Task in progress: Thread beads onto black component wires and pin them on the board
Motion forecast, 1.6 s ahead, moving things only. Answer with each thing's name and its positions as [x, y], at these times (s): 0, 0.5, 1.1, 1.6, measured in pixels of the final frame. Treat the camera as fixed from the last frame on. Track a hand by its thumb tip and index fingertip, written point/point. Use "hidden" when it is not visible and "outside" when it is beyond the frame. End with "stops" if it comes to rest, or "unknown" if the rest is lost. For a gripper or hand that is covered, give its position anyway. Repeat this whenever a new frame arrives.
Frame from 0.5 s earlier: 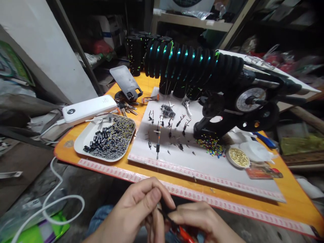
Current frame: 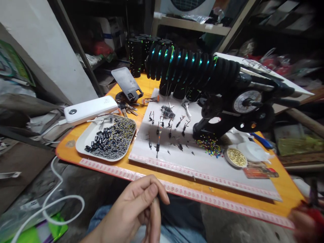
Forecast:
thin line with black cylindrical component: [158, 147] [161, 151] [165, 151] [170, 146]
left hand: [157, 180]/[164, 203] [163, 203]/[164, 227] [165, 170]/[167, 179] [149, 159]/[159, 155]

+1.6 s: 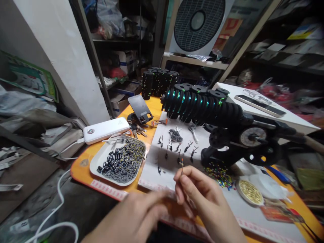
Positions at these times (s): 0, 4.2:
thin line with black cylindrical component: [182, 175] [166, 174]
left hand: [161, 188]/[170, 183] [149, 229]/[136, 207]
right hand: [179, 173]/[174, 183] [156, 229]/[150, 235]

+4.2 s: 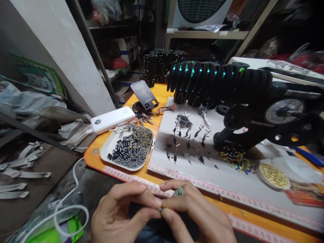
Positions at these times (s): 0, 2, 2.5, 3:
small gold bead: hidden hidden [226, 215] [195, 212]
right hand: [167, 210]/[162, 215] [289, 177]/[286, 172] [229, 213]/[229, 205] [196, 212]/[198, 211]

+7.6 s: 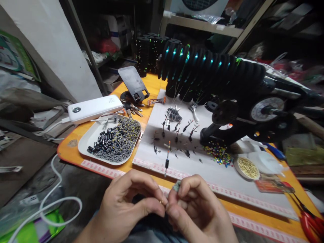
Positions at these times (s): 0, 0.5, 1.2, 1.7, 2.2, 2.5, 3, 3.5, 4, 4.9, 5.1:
thin line with black cylindrical component: [167, 163] [163, 164] [172, 159] [178, 162] [162, 156] [157, 150] [157, 148] [157, 146] [156, 141] [151, 142] [151, 142]
small gold bead: [162, 202] [163, 202] hidden hidden [185, 186] hidden hidden hidden hidden hidden hidden
left hand: [164, 207]/[157, 192] [163, 210]/[163, 192] [153, 183]/[156, 210] [180, 187]/[206, 184] [174, 185]/[187, 196] [162, 177]/[168, 185] [158, 166]/[165, 173] [166, 171]/[175, 181] [166, 161]/[166, 172] [163, 165]/[171, 166] [165, 169]/[171, 174]

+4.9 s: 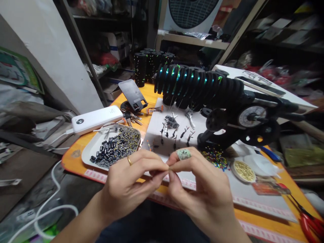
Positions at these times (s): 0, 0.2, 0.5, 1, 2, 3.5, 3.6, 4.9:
thin line with black cylindrical component: [150, 150] [151, 150] [154, 148] [156, 151] [158, 158] [159, 162] [155, 162] [161, 169]
small gold bead: hidden hidden [162, 168] hidden hidden [165, 183] [163, 181] hidden
left hand: [162, 171]/[169, 172] [164, 175]/[169, 180] [153, 171]/[158, 175] [160, 171]/[157, 177] [157, 177]/[165, 180] [161, 184]/[167, 188] [158, 180]/[162, 186] [160, 181]/[162, 182]
right hand: [172, 172]/[170, 178] [171, 177]/[172, 183] [169, 171]/[163, 176] [169, 172]/[164, 174] [173, 176]/[174, 185] [161, 180]/[168, 194] [168, 178]/[175, 186] [171, 188]/[164, 181]

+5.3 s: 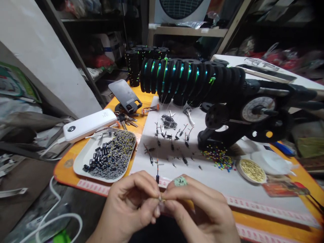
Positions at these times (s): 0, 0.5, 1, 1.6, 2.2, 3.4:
thin line with black cylindrical component: [157, 179] [161, 164] [152, 161] [150, 159] [156, 161] [159, 185]
left hand: [159, 199]/[156, 201] [144, 182]/[153, 186] [139, 174]/[143, 180] [131, 172]/[135, 178] [131, 171]/[135, 178] [148, 200]/[163, 191]
right hand: [167, 199]/[160, 204] [172, 189]/[169, 194] [162, 182]/[159, 188] [154, 180]/[152, 183] [164, 183]/[161, 188] [162, 220]/[169, 229]

